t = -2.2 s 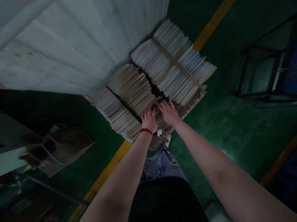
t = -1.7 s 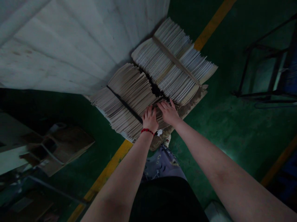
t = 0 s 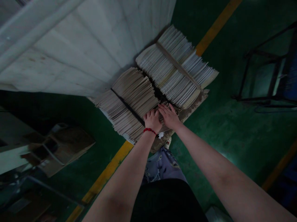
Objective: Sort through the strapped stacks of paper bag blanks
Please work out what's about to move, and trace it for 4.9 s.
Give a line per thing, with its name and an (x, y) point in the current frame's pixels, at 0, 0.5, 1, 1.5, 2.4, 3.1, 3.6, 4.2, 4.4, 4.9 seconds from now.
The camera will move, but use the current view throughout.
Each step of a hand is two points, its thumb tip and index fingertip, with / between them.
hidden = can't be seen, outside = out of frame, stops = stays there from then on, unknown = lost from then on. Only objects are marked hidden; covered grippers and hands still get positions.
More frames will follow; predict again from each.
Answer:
left hand: (159, 121)/(159, 112) (156, 124)/(155, 113) (155, 124)/(152, 110) (152, 121)/(152, 108) (151, 119)/(152, 110) (151, 121)/(152, 111) (152, 121)/(153, 111) (149, 123)/(150, 109) stops
right hand: (164, 115)/(158, 109) (164, 114)/(156, 106) (162, 114)/(157, 108) (161, 115)/(156, 108) (161, 116)/(156, 109) (161, 115)/(155, 106) (157, 111)/(154, 108) (160, 115)/(154, 109) stops

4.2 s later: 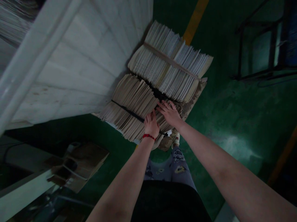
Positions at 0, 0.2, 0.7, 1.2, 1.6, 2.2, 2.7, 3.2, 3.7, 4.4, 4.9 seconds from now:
left hand: (156, 124)/(153, 110) (157, 124)/(154, 111) (156, 122)/(153, 110) (155, 120)/(153, 111) (155, 119)/(155, 112) (158, 122)/(155, 112) (146, 118)/(151, 110) stops
right hand: (164, 114)/(157, 109) (165, 114)/(157, 109) (165, 114)/(157, 109) (164, 113)/(157, 109) (164, 113)/(157, 109) (161, 114)/(155, 110) (161, 115)/(154, 111) (162, 116)/(154, 110) (154, 109)/(156, 107) stops

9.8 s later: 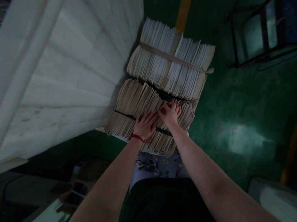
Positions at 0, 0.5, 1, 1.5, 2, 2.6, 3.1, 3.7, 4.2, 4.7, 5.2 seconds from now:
left hand: (155, 124)/(159, 114) (155, 123)/(159, 115) (153, 121)/(158, 114) (151, 118)/(158, 113) stops
right hand: (160, 110)/(161, 109) (160, 111)/(162, 108) (159, 113)/(159, 111) (162, 115)/(159, 111) stops

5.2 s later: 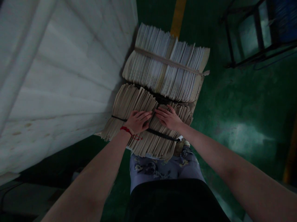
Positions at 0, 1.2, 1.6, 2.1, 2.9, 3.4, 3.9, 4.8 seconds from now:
left hand: (148, 123)/(153, 116) (148, 123)/(154, 116) (148, 123)/(154, 116) (148, 122)/(154, 118) (149, 122)/(152, 112) (154, 122)/(153, 113) (157, 120)/(154, 114) (146, 119)/(152, 116)
right hand: (160, 120)/(155, 115) (160, 120)/(154, 115) (160, 120)/(155, 114) (157, 118)/(153, 114) (161, 119)/(155, 114) (161, 119)/(156, 113) (158, 115)/(155, 113) (152, 111)/(154, 113)

